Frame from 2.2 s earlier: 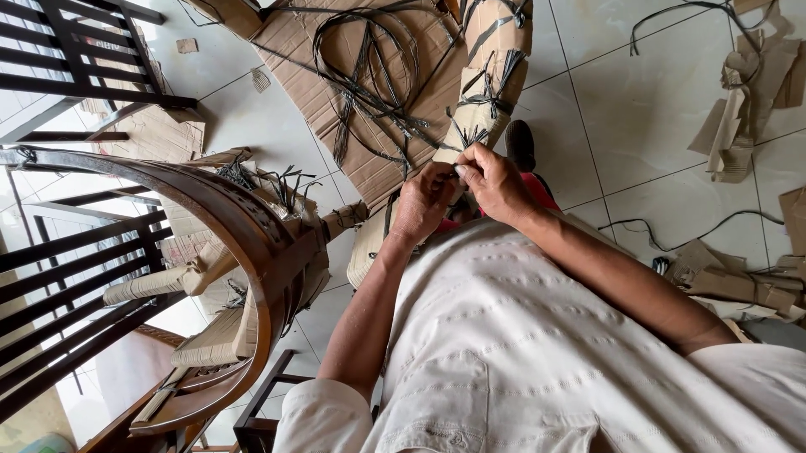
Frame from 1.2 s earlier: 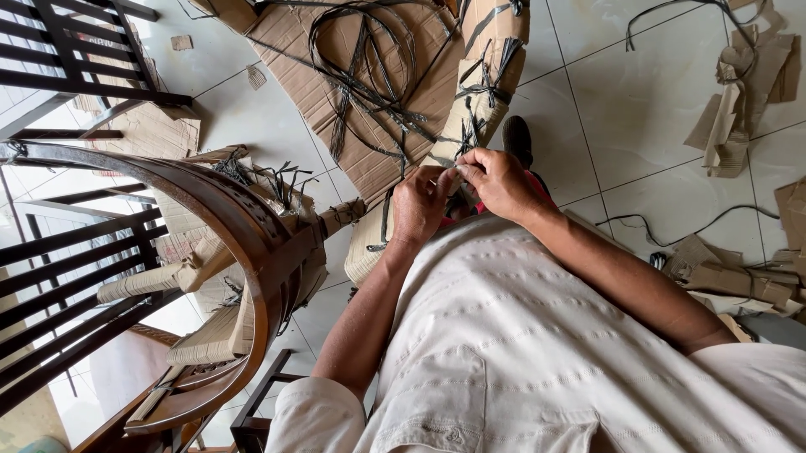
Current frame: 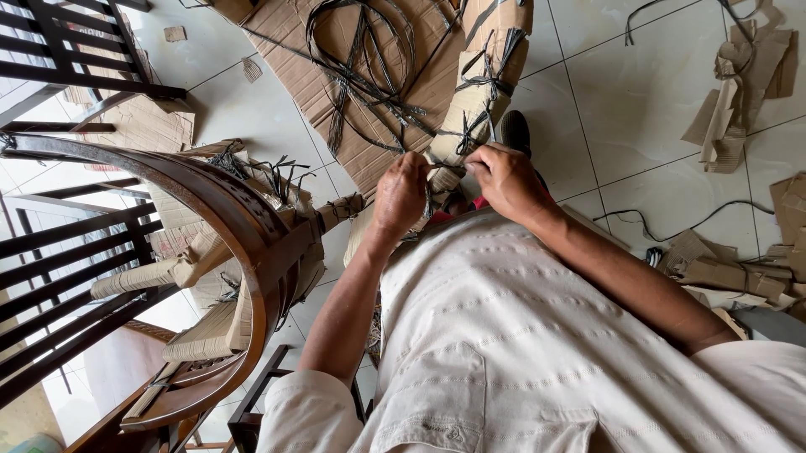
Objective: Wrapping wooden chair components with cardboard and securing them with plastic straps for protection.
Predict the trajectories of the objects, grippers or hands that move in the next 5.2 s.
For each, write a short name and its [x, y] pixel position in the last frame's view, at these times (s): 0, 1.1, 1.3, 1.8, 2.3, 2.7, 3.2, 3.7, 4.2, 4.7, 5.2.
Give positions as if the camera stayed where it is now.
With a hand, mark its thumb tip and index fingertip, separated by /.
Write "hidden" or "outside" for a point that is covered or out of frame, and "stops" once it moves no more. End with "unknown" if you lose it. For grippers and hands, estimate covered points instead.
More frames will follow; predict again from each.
short black plastic tie strap: [445, 167] [461, 170] [451, 164] [454, 164] [456, 159] [454, 158] [453, 159] [451, 163] [454, 166] [456, 168] [449, 175]
left hand: [425, 167]/[423, 172] [462, 179]/[462, 166] [452, 171]/[454, 166] [456, 173]/[453, 172] [455, 153]/[451, 152] [454, 169]/[443, 136] [450, 167]/[435, 145] [448, 167]/[444, 159] [454, 174]/[451, 169] [452, 174]/[448, 175] [432, 180]/[429, 179]
right hand: [468, 166]/[465, 164] [473, 163]/[483, 173] [459, 138]/[455, 115] [458, 165]/[451, 160] [462, 164]/[459, 151] [457, 156]/[455, 154] [461, 164]/[454, 158] [458, 168]/[455, 169] [460, 166]/[458, 165] [458, 164]/[464, 163] [511, 131]/[514, 135]

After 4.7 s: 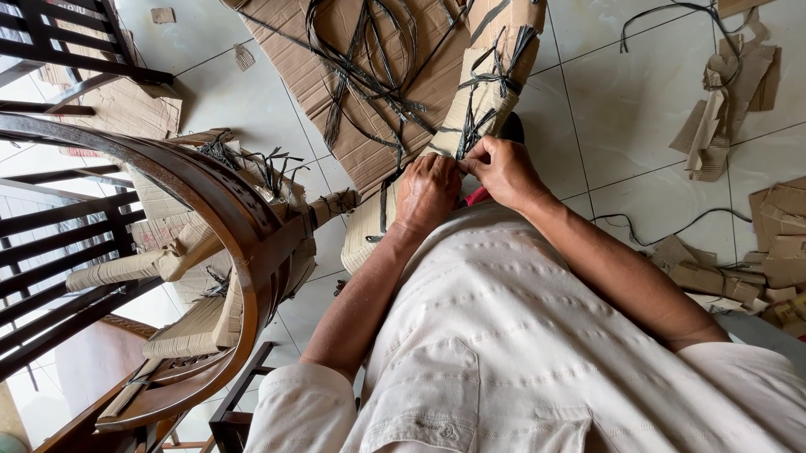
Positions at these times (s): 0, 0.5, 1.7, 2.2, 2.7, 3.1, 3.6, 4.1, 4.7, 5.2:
long black plastic strap bundle: [365, 69] [365, 69] [365, 69] [365, 69] [365, 69] [365, 69] [361, 81] [299, 47] [267, 106] [251, 130]
short black plastic tie strap: [458, 165] [452, 172] [453, 170] [438, 193] stops
left hand: [455, 171]/[450, 172] [434, 177]/[430, 175] [439, 177]/[434, 176] [402, 182]/[398, 179] [387, 202]/[382, 191] [384, 207]/[377, 195] [375, 204]/[374, 197] [393, 207]/[387, 198] [387, 163]/[396, 167] [367, 178]/[370, 175]
right hand: [461, 161]/[467, 160] [515, 130]/[518, 135] [478, 163]/[485, 167] [519, 159]/[516, 157] [422, 88]/[417, 86] [443, 115]/[441, 115] [406, 104]/[406, 104] [416, 145]/[415, 151] [384, 133]/[388, 151] [380, 194]/[339, 177]

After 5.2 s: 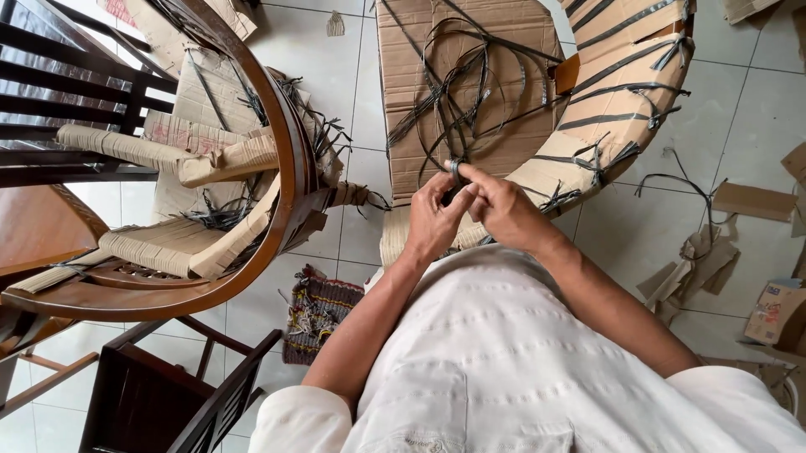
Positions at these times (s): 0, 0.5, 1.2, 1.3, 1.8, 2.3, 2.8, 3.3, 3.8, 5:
long black plastic strap bundle: [456, 98] [446, 117] [430, 125] [428, 126] [426, 129] [425, 131] [428, 130] stops
left hand: [473, 185]/[471, 184] [449, 187]/[455, 200] [445, 196]/[447, 205] [448, 202]/[447, 209] [453, 225]/[448, 218] [442, 206]/[433, 213] [448, 220]/[442, 221] [446, 214]/[447, 219] [439, 212]/[440, 214] [442, 210]/[444, 212]
right hand: [475, 203]/[450, 172] [456, 206]/[452, 193] [454, 205]/[454, 202] [453, 205]/[452, 205] [446, 204]/[448, 209] [442, 207]/[439, 205] [443, 202]/[443, 203] [451, 194]/[452, 197] [445, 192]/[446, 195] [452, 187]/[453, 191]

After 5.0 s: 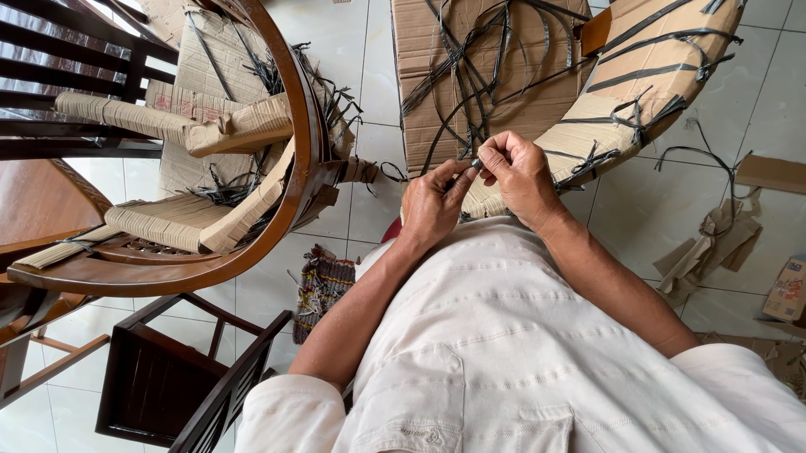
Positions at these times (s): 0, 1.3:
right hand: [481, 148]/[482, 152] [467, 168]/[482, 175]

